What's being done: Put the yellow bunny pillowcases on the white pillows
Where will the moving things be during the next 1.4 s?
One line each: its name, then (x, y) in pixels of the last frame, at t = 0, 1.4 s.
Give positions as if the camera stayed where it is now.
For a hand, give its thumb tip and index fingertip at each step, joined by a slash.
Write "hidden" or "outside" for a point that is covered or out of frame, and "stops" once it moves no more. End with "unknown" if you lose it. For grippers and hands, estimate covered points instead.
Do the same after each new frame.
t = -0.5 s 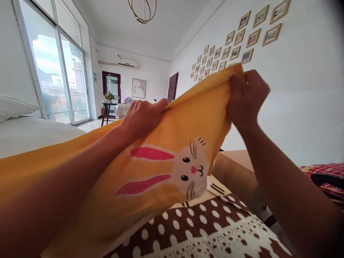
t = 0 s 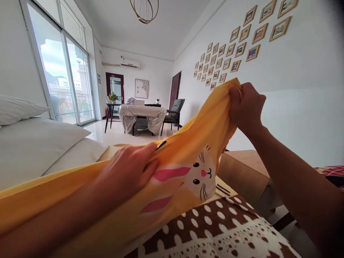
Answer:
yellow bunny pillowcase: (150, 183) (137, 171)
left hand: (157, 157)/(148, 164) (106, 147)/(89, 155)
right hand: (232, 88)/(239, 97) (202, 111)/(203, 116)

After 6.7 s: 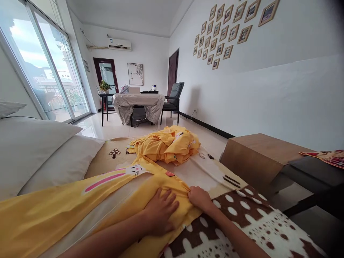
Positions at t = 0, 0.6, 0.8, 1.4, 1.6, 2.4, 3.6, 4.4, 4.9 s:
yellow bunny pillowcase: (91, 204) (95, 205) (90, 205) (65, 209) (64, 207) (101, 191) (100, 196) (102, 194) (98, 199)
white pillow: (97, 216) (100, 215) (86, 225) (100, 217) (99, 217) (118, 204) (117, 209) (112, 216) (108, 223)
left hand: (179, 229)/(180, 202) (161, 216)/(163, 199) (140, 209)/(142, 190) outside/(120, 226) (103, 235)/(120, 226) (164, 215)/(166, 212) (190, 209)/(192, 205) unknown
right hand: (190, 190)/(188, 192) (184, 197)/(181, 187) (199, 197)/(192, 188) (136, 227)/(134, 196) (147, 225)/(146, 203) (179, 229)/(176, 224) (192, 230)/(198, 232) (186, 197)/(178, 185) (200, 203)/(195, 202)

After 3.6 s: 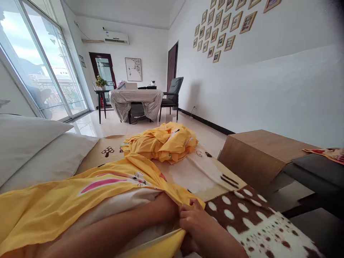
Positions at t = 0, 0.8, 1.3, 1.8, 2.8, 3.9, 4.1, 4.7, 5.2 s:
yellow bunny pillowcase: (81, 201) (83, 199) (79, 204) (91, 203) (90, 209) (95, 204) stops
white pillow: (102, 214) (94, 223) (88, 231) (96, 231) (98, 236) (104, 226) (104, 226) stops
right hand: (183, 240)/(188, 242) (179, 200)/(171, 187) (193, 207)/(189, 206) (179, 198)/(175, 196) (179, 199)/(177, 194) (185, 203)/(182, 199) (183, 202)/(181, 198) (178, 202)/(180, 196) (186, 204)/(181, 198)

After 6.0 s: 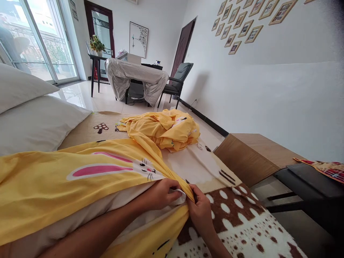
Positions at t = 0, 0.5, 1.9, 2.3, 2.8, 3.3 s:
white pillow: (91, 212) (91, 214) (88, 217) (88, 218) (88, 217) (91, 217)
left hand: (180, 195)/(184, 199) (182, 198)/(187, 193) (184, 194)/(188, 191) (182, 191)/(187, 192) (180, 193)/(185, 192) (182, 189)/(183, 195)

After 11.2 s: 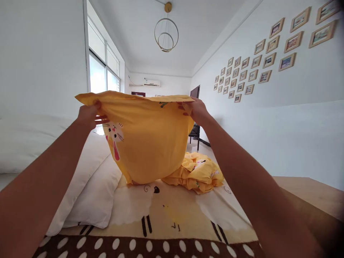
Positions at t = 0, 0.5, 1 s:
yellow bunny pillowcase: (146, 136) (142, 135) (148, 202)
right hand: (182, 100)/(180, 100) (191, 87)/(190, 90) (161, 146)/(165, 150)

